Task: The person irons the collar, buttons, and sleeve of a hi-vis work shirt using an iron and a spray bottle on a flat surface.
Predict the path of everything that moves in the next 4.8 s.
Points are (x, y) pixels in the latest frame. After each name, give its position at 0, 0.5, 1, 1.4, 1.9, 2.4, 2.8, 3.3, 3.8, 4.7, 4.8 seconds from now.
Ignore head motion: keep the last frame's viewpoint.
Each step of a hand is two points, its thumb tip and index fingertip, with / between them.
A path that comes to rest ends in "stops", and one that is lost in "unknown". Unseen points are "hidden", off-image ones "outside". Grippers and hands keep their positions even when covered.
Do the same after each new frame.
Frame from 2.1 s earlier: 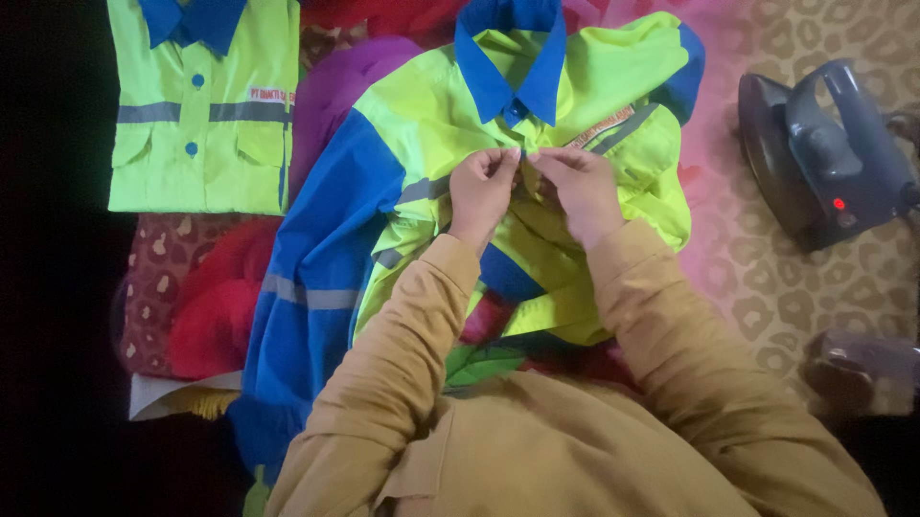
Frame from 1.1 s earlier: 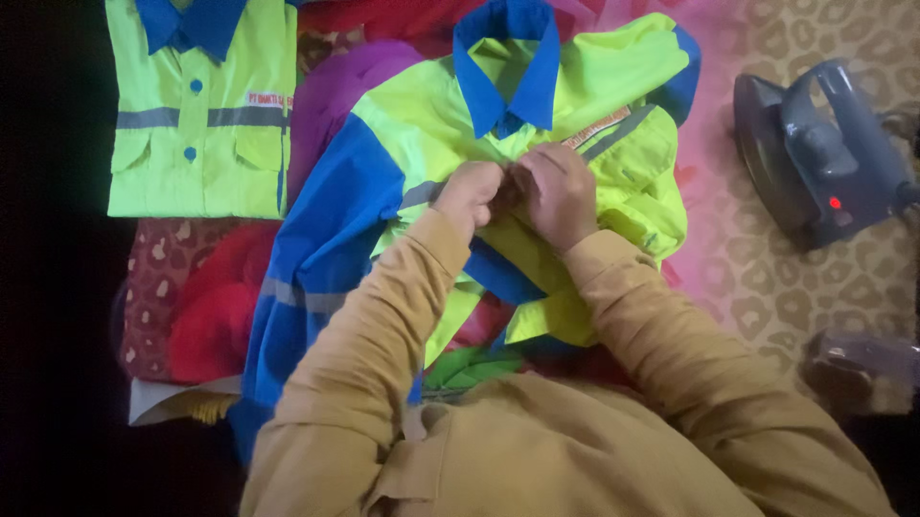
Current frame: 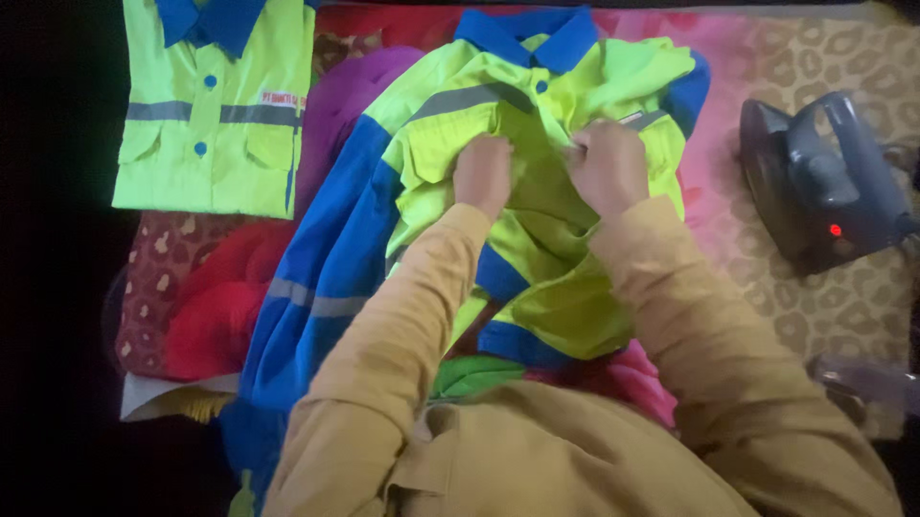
long-sleeved yellow and blue hi-vis shirt: (510, 201) (516, 202) (517, 202) (517, 203) (514, 202) (515, 193) (520, 184) (536, 189) stops
left hand: (507, 150)/(506, 152) (511, 159)/(507, 165) (525, 158)/(522, 184) (530, 160)/(532, 171) (526, 156)/(524, 168) (523, 144)/(523, 138) (505, 188)/(514, 179) (557, 194)/(553, 170) (558, 190)/(554, 180) (576, 201)/(566, 206) (574, 199)/(563, 206)
right hand: (563, 153)/(576, 149) (562, 165)/(575, 167) (538, 171)/(540, 172) (546, 169)/(544, 164) (532, 175)/(541, 171) (552, 149)/(549, 144) (581, 63)/(581, 63) (595, 173)/(601, 168) (595, 193)/(612, 174) (591, 196)/(599, 191) (594, 199)/(594, 193)

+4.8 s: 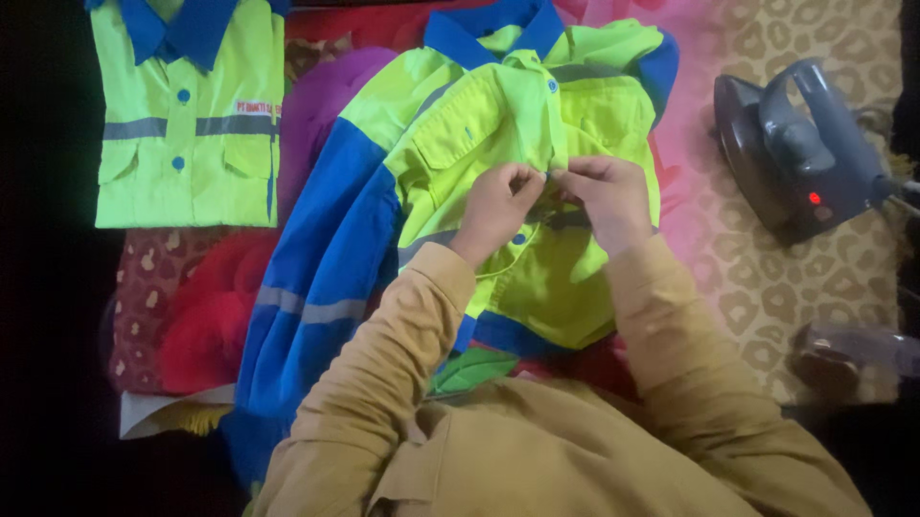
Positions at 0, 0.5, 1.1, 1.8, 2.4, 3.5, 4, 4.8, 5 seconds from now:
left hand: (542, 178)/(533, 186) (535, 181)/(533, 186) (535, 173)/(532, 185) (532, 147)/(525, 140) (550, 220)/(520, 207) (524, 220)/(516, 216) (491, 220)/(495, 211) (449, 190)/(444, 194) (459, 190)/(458, 188)
right hand: (561, 177)/(562, 171) (553, 179)/(555, 167) (550, 172)/(555, 160) (569, 117)/(565, 124) (553, 152)/(561, 140) (591, 183)/(572, 183) (526, 175)/(528, 181) (504, 200)/(528, 194) (524, 188)/(526, 190)

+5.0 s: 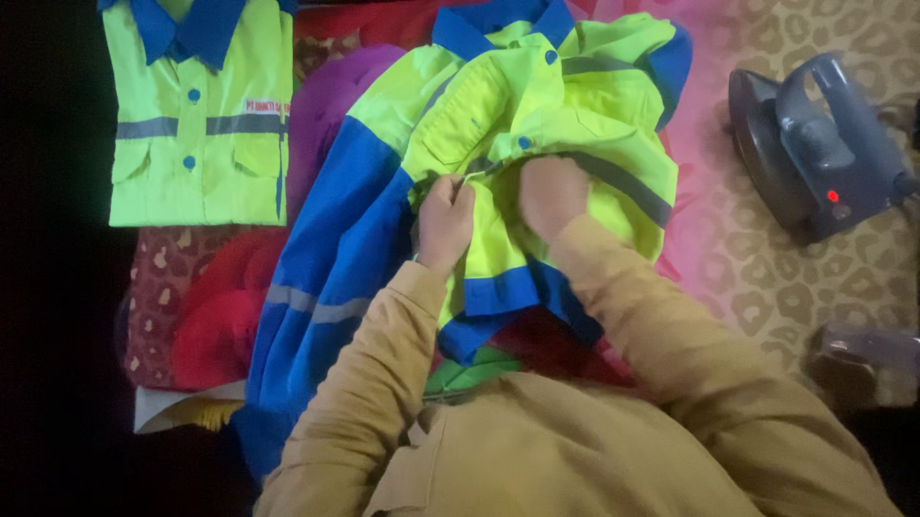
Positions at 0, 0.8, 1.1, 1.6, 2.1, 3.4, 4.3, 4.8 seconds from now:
long-sleeved yellow and blue hi-vis shirt: (506, 161) (512, 166) (514, 164) (512, 165) (508, 167) (513, 170) (513, 161) (527, 179)
left hand: (469, 184)/(468, 183) (572, 233)/(562, 228) (555, 203)/(544, 199) (543, 208)/(542, 210) (548, 205)/(552, 206) (542, 174)/(531, 158) (558, 214)/(563, 179) (595, 273)/(592, 270)
right hand: (534, 182)/(536, 184) (597, 228)/(592, 209) (573, 215)/(570, 204) (561, 209)/(555, 199) (562, 208)/(564, 193) (551, 183)/(552, 185) (602, 260)/(596, 195) (694, 221)/(699, 194)

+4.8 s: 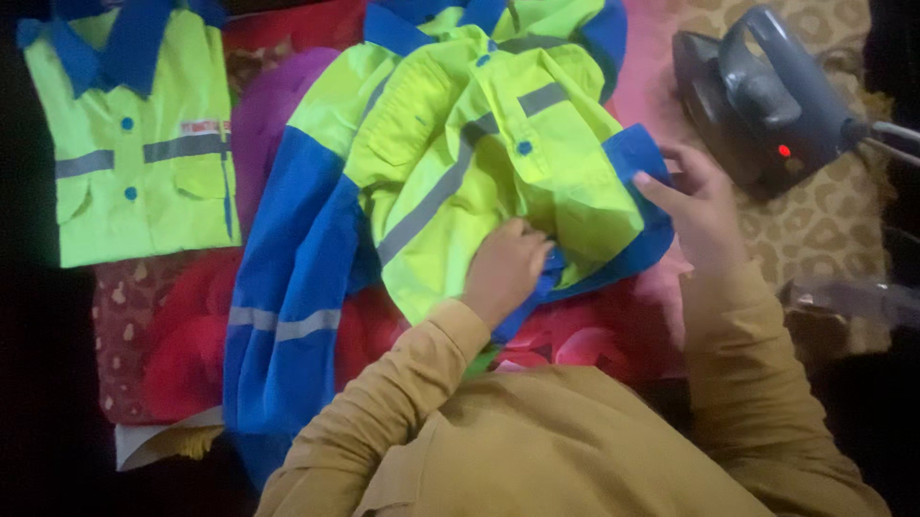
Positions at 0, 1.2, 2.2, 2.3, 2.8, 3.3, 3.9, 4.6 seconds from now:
long-sleeved yellow and blue hi-vis shirt: (471, 161) (467, 168) (459, 173) (460, 174) (464, 186) (315, 259) (291, 254) (281, 251)
left hand: (551, 247)/(549, 244) (535, 245)/(533, 242) (521, 254)/(526, 250) (524, 251)/(531, 252) (462, 230)/(399, 200) (123, 359)/(129, 331) (405, 188)/(357, 122) (332, 242)/(368, 171)
right hand: (641, 181)/(644, 154) (554, 251)/(554, 235) (544, 253)/(542, 248) (544, 256)/(546, 251) (611, 174)/(628, 159) (577, 182)/(587, 148) (674, 113)/(693, 90) (705, 137)/(715, 107)

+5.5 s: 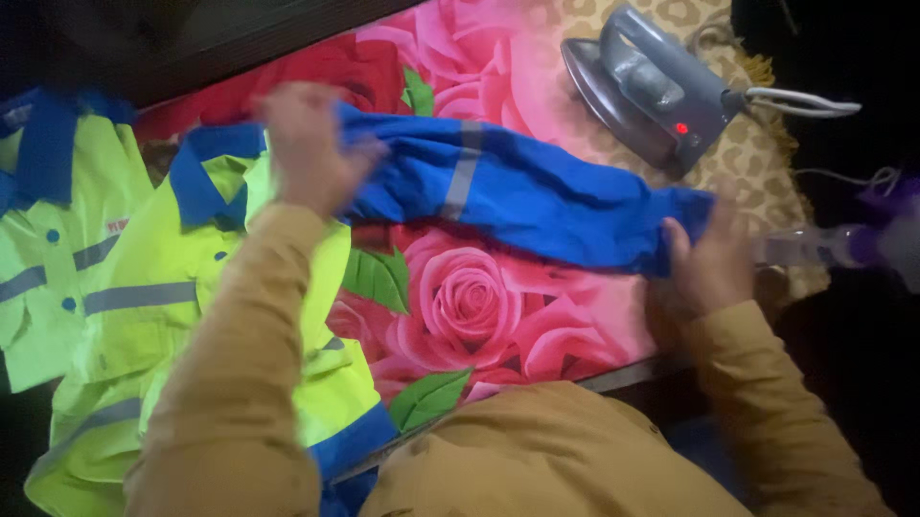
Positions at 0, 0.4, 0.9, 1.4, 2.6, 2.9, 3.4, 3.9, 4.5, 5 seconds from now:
long-sleeved yellow and blue hi-vis shirt: (259, 294) (265, 294) (275, 295) (270, 284) (269, 289) (267, 289) (260, 295) (260, 284) (262, 289) (255, 252)
left hand: (381, 147)/(344, 101) (362, 290)/(411, 215) (340, 140)/(331, 136) (385, 210)/(372, 138) (298, 145)/(295, 142) (298, 89)/(274, 92) (370, 131)/(328, 80) (347, 242)/(399, 204) (379, 155)/(344, 108) (353, 151)/(318, 111)
right hand: (677, 220)/(737, 183) (760, 280)/(760, 255) (732, 289)/(745, 236) (630, 229)/(638, 174) (597, 257)/(600, 211) (594, 261)/(598, 215) (593, 258)/(598, 210) (649, 252)/(620, 210) (571, 227)/(614, 171) (717, 266)/(786, 262)

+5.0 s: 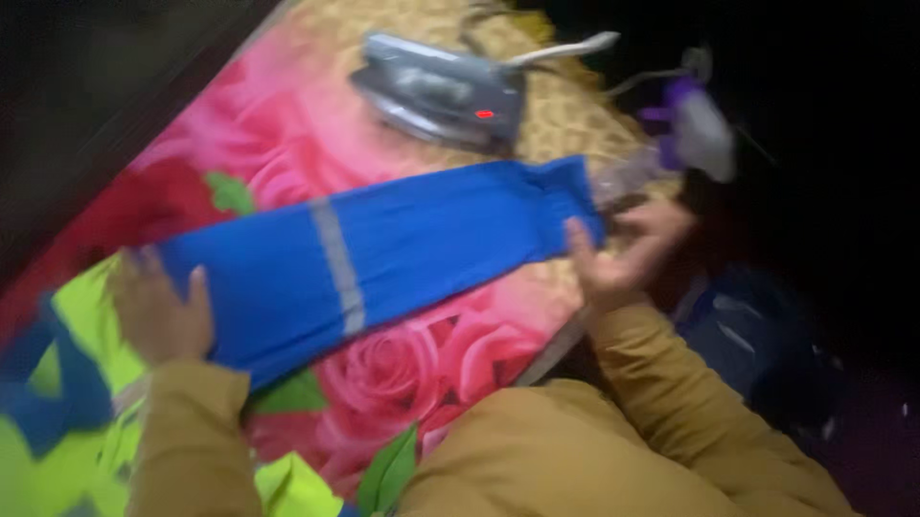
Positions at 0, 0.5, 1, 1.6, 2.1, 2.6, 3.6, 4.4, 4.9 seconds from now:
long-sleeved yellow and blue hi-vis shirt: (137, 424) (155, 386) (173, 444) (138, 471) (169, 415) (170, 410) (132, 465) (102, 455) (97, 461)
clear spray bottle with purple and white trigger: (658, 158) (643, 162) (527, 238) (592, 229) (699, 148) (667, 150) hidden hidden hidden
grey electric iron: (438, 95) (438, 95) (438, 95) (438, 95) (438, 95) (438, 95) (381, 117) (266, 302) (255, 296)
left hand: (202, 272)/(144, 251) (196, 278)/(141, 262) (99, 277)/(106, 251) (75, 319)/(107, 279) (141, 304)/(134, 278) (59, 324)/(112, 277) (142, 278)/(137, 257) (215, 395)/(111, 322) (200, 380)/(112, 328)
right hand: (568, 227)/(611, 201) (637, 164)/(645, 140) (466, 263)/(444, 239) (531, 255)/(518, 230) (687, 139)/(704, 119) (673, 146)/(688, 137) (365, 108)/(393, 78) (264, 339)/(252, 298) (268, 329)/(256, 286)

